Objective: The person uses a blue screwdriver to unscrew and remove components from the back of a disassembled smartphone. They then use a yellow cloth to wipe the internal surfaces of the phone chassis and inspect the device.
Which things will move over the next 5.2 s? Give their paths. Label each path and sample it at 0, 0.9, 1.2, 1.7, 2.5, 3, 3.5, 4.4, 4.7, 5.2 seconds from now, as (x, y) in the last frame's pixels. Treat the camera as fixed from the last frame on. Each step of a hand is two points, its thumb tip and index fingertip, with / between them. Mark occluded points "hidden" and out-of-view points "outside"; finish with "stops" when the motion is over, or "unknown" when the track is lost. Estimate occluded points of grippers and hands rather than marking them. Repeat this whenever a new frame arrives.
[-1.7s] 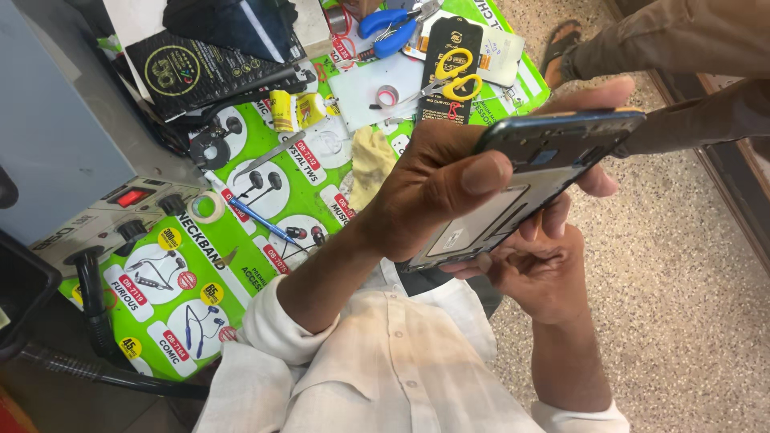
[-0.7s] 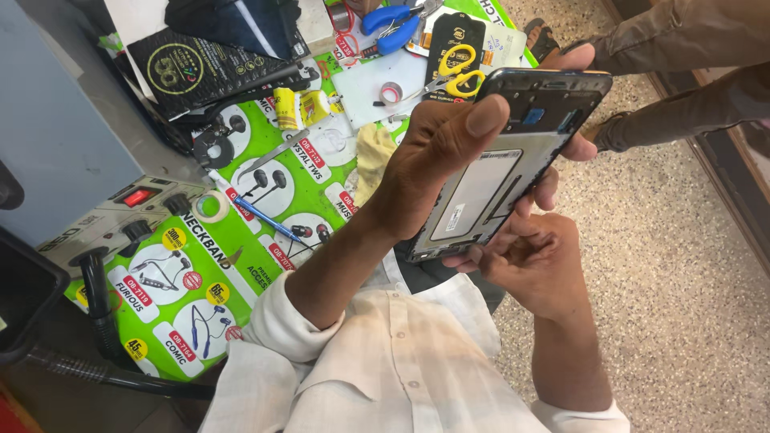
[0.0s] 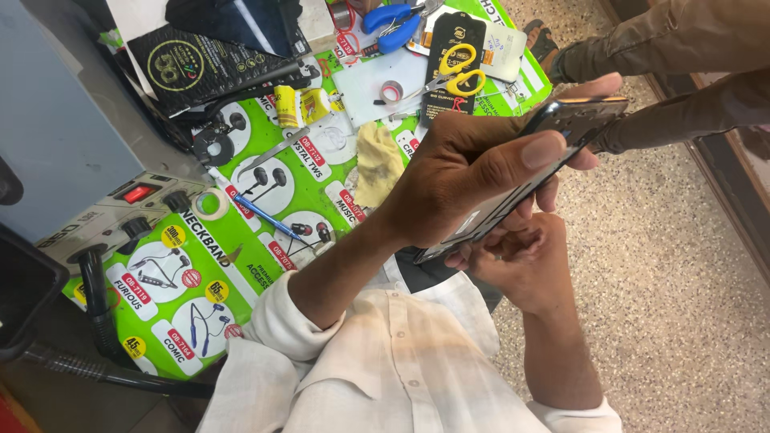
disassembled smartphone: (523, 183) (514, 172) (515, 177) (516, 177) (501, 156) (497, 157) (486, 157) (466, 147) (468, 148) (423, 121)
left hand: (535, 147)/(573, 161) (513, 121)/(566, 139) (525, 120)/(575, 132) (524, 128)/(569, 135) (489, 76)/(555, 64) (482, 74)/(545, 61) (471, 71)/(538, 82) (434, 50)/(505, 51) (433, 52)/(508, 57) (368, 45)/(440, 16)
right hand: (473, 249)/(468, 238) (479, 251)/(467, 238) (465, 252)/(461, 237) (473, 245)/(465, 234) (488, 256)/(475, 243) (489, 233)/(469, 228) (481, 248)/(472, 243) (510, 241)/(482, 233) (516, 251)/(485, 240) (543, 189)/(528, 183)

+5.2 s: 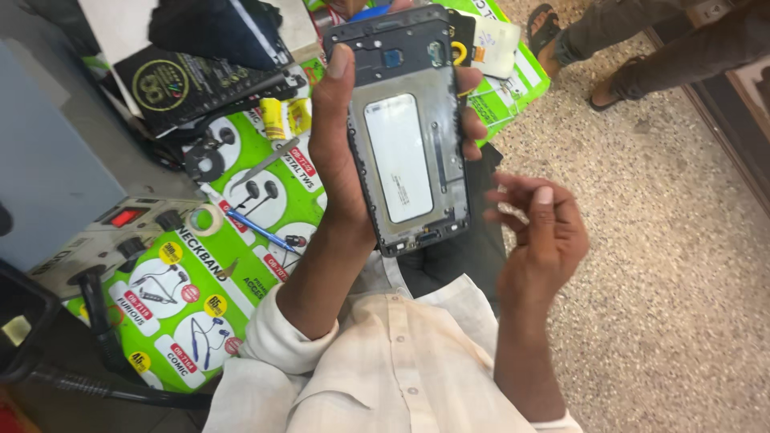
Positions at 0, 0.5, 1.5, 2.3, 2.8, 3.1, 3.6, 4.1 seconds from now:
disassembled smartphone: (401, 132) (426, 135) (449, 145) (478, 176) (472, 175) (478, 183) stops
left hand: (333, 58)/(412, 20) (365, 58)/(436, 25) (404, 83)/(458, 37) (469, 120)/(518, 119) (457, 121)/(514, 102) (476, 131)/(519, 150) (477, 134)/(522, 127) (477, 137)/(520, 117)
right hand: (539, 194)/(523, 188) (462, 250)/(459, 207) (473, 229)/(449, 226) (432, 273)/(442, 210) (438, 263)/(433, 234) (436, 263)/(434, 235) (437, 265)/(439, 220) (437, 270)/(436, 229)

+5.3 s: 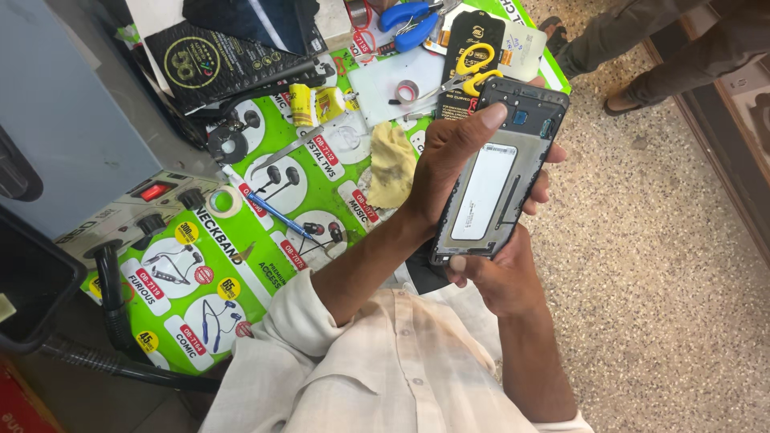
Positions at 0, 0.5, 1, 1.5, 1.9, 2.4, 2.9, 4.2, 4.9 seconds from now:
disassembled smartphone: (498, 172) (491, 172) (492, 176) (496, 172) (495, 187) (489, 174) (485, 169) (473, 192) (464, 183)
left hand: (486, 114)/(540, 115) (479, 108)/(533, 120) (493, 119)/(532, 101) (450, 109)/(530, 93) (455, 116)/(535, 93) (452, 98)/(516, 75) (446, 95)/(511, 65) (453, 113)/(511, 89) (454, 125)/(494, 86)
right hand: (456, 259)/(455, 238) (467, 258)/(459, 212) (454, 259)/(456, 206) (434, 259)/(462, 195) (443, 266)/(472, 199) (448, 252)/(480, 188) (448, 268)/(481, 186) (443, 261)/(451, 214) (453, 239)/(459, 204)

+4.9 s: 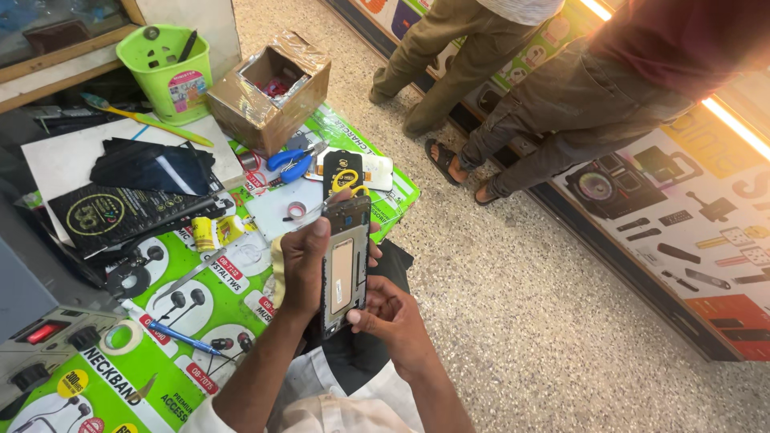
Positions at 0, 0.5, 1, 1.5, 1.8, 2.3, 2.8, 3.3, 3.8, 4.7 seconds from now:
disassembled smartphone: (345, 267) (354, 280) (350, 265) (368, 279) (377, 298) (383, 306) (384, 308) (395, 297) (359, 321) (334, 356)
left hand: (320, 222)/(348, 194) (336, 227)/(368, 206) (308, 211)/(357, 189) (329, 232)/(387, 225) (348, 251)/(408, 244) (360, 267)/(411, 248) (367, 269)/(408, 245) (388, 284)/(416, 254) (357, 266)/(389, 261) (322, 308)/(363, 292)
right hand: (348, 317)/(351, 288) (339, 338)/(341, 304) (364, 322)/(357, 302) (410, 292)/(404, 269) (429, 280)/(419, 237) (439, 270)/(435, 262) (423, 269)/(426, 262) (403, 279)/(417, 267) (382, 273)/(374, 275) (367, 296)/(355, 291)

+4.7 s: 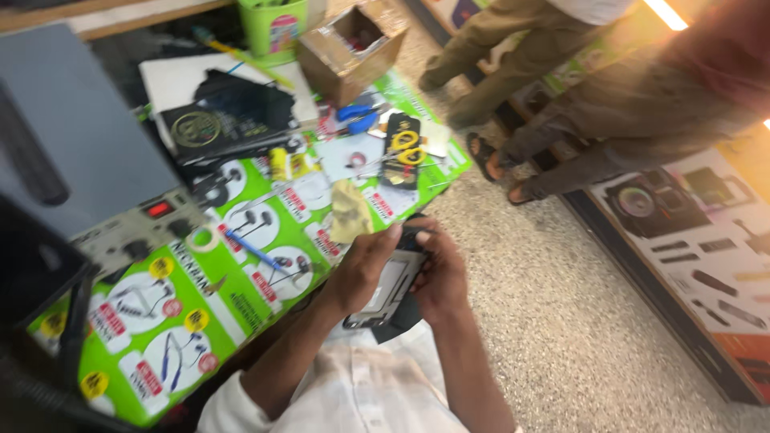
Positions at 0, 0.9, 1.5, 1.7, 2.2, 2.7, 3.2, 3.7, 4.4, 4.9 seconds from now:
disassembled smartphone: (391, 279) (418, 240) (415, 239) (414, 244) (414, 249) (406, 247) (385, 208) (384, 204) (352, 209) (346, 200)
left hand: (394, 227)/(425, 226) (410, 191)/(446, 211) (407, 190)/(436, 225) (404, 196)/(430, 231) (406, 203)/(421, 241) (389, 180)/(441, 198) (339, 159)/(404, 162) (340, 151)/(402, 151) (291, 174)/(336, 155) (287, 172)/(333, 169)
right hand: (425, 235)/(413, 230) (452, 209)/(447, 213) (426, 214)/(426, 218) (440, 216)/(431, 220) (430, 214)/(430, 218) (457, 211)/(427, 205) (462, 225)/(431, 226) (442, 242)/(423, 245) (424, 237)/(408, 245) (411, 241)/(402, 250)

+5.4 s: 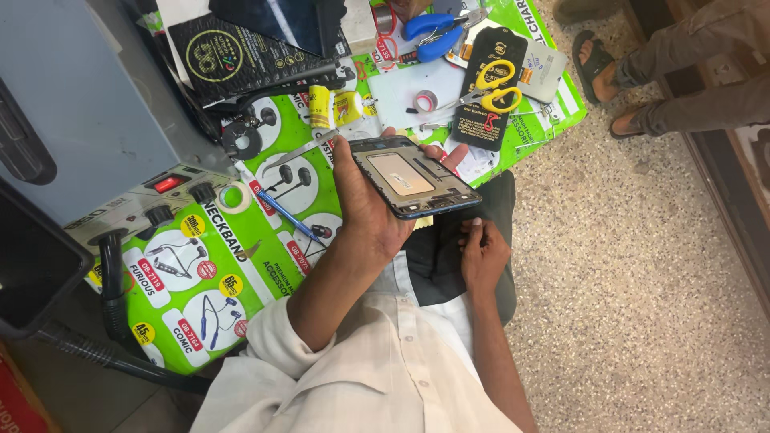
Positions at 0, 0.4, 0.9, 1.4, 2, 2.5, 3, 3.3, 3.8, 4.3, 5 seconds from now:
disassembled smartphone: (408, 176) (410, 177) (423, 184) (421, 197) (417, 201) (408, 285) (314, 235) (297, 226) (293, 225) (300, 222) (391, 223)
yellow-handled scissors: (488, 91) (488, 91) (488, 91) (488, 91) (488, 91) (488, 91) (488, 91) (488, 91) (441, 84) (430, 87) (430, 87)
black screen protector package: (490, 89) (490, 89) (490, 89) (490, 89) (490, 89) (490, 89) (490, 89) (490, 89) (440, 86) stops
white screen protector package: (537, 70) (537, 70) (537, 70) (537, 70) (537, 70) (537, 70) (537, 70) (537, 70) (525, 63) stops
small pink tape roll: (425, 102) (425, 102) (425, 102) (425, 102) (425, 102) (425, 102) (425, 102) (425, 102) (391, 64) (379, 60) (379, 60)
left hand: (333, 134)/(392, 137) (337, 135)/(400, 137) (356, 136)/(413, 149) (353, 143)/(414, 152) (355, 153)/(409, 163) (385, 390)/(441, 225) (250, 245)/(338, 151) (268, 240)/(299, 144) (244, 217)/(282, 155) (272, 227)/(280, 156) (450, 244)/(378, 235)
right hand: (477, 214)/(466, 220) (476, 216)/(465, 223) (468, 239)/(503, 213) (461, 231)/(479, 223) (452, 232)/(465, 227) (427, 282)/(432, 269) (545, 143)/(557, 136) (536, 129)/(544, 130) (444, 149)/(448, 139) (490, 143)/(500, 119) (441, 260)/(442, 236)

